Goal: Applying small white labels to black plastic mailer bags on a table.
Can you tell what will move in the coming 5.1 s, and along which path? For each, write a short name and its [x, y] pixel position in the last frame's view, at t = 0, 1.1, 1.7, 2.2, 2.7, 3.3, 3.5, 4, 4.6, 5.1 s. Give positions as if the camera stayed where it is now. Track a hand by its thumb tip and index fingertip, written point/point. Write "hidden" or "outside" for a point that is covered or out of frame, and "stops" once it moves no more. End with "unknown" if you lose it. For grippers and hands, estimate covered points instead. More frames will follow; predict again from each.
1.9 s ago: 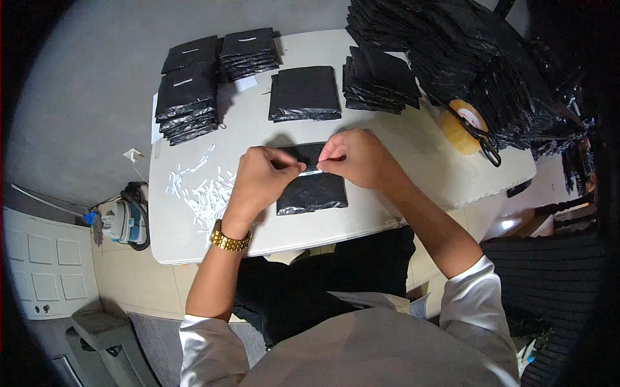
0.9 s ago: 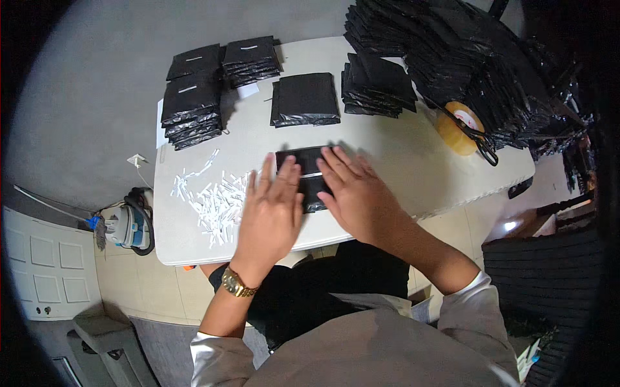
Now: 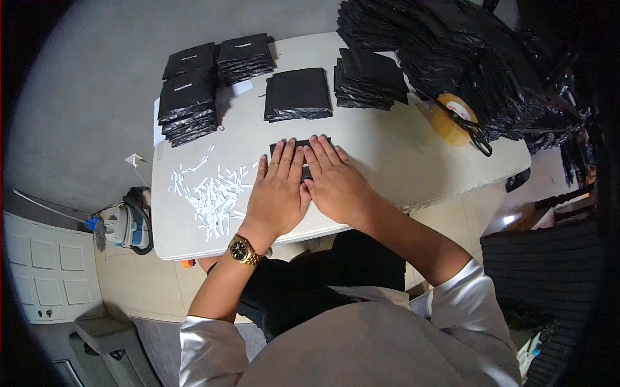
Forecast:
black mailer bag with white label: [304, 171] [301, 167] [253, 104] [250, 94] [256, 98] [240, 97] [248, 92] [246, 99] stops
small stack of black mailer bags: [297, 96] [297, 96] [297, 96] [300, 97] [308, 116] [303, 120] [307, 119] [307, 134] [312, 143] [309, 112]
black mailer bag: [298, 92] [298, 92] [298, 92] [300, 93] [308, 112] [303, 116] [306, 116] [308, 130] [314, 138] [310, 108]
left hand: [303, 183]/[298, 148] [281, 179]/[277, 157] [246, 123]/[248, 110] [256, 129]/[251, 113] [273, 119]/[267, 105] [267, 102]/[267, 86] [265, 116]/[272, 94] [272, 140]/[271, 121] [303, 172]/[284, 143] [292, 131]/[275, 114]
right hand: [308, 182]/[309, 148] [322, 180]/[316, 146] [275, 109]/[276, 90] [284, 124]/[284, 68] [308, 145]/[288, 90] [310, 145]/[291, 92] [315, 143]/[293, 91] [314, 159]/[289, 104] [336, 172]/[324, 125] [324, 139]/[328, 103]

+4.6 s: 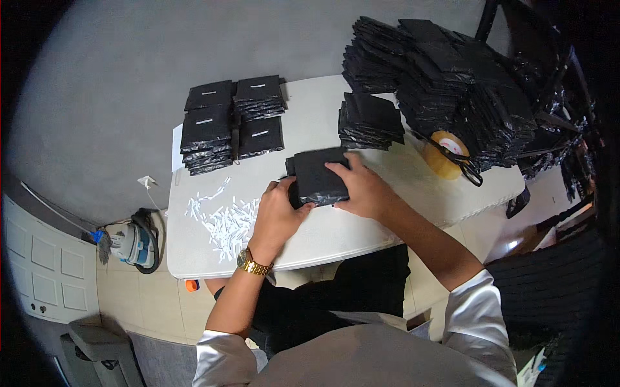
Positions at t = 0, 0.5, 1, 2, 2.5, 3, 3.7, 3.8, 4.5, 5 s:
small stack of black mailer bags: [319, 180] [316, 152] stops
black mailer bag: [321, 175] [317, 148] [317, 151] [318, 211] stops
small white label: hidden hidden hidden hidden hidden hidden [237, 239] [238, 238] [253, 230] [306, 214]
left hand: [310, 205]/[293, 179] [301, 169]/[286, 152] [297, 160]/[289, 150] [313, 224]/[309, 192] [306, 225]/[302, 197] [232, 243]/[230, 234] [232, 253]/[230, 238] [233, 252]/[231, 237] [248, 239]/[245, 236] [297, 225]/[297, 224]
right hand: [339, 206]/[330, 164] [329, 176]/[333, 144] [332, 176]/[333, 147] [324, 226]/[323, 195] [328, 221]/[325, 193] [256, 235]/[252, 222] [251, 253]/[250, 237] [250, 253]/[250, 238] [255, 226]/[258, 223] [310, 209]/[311, 205]

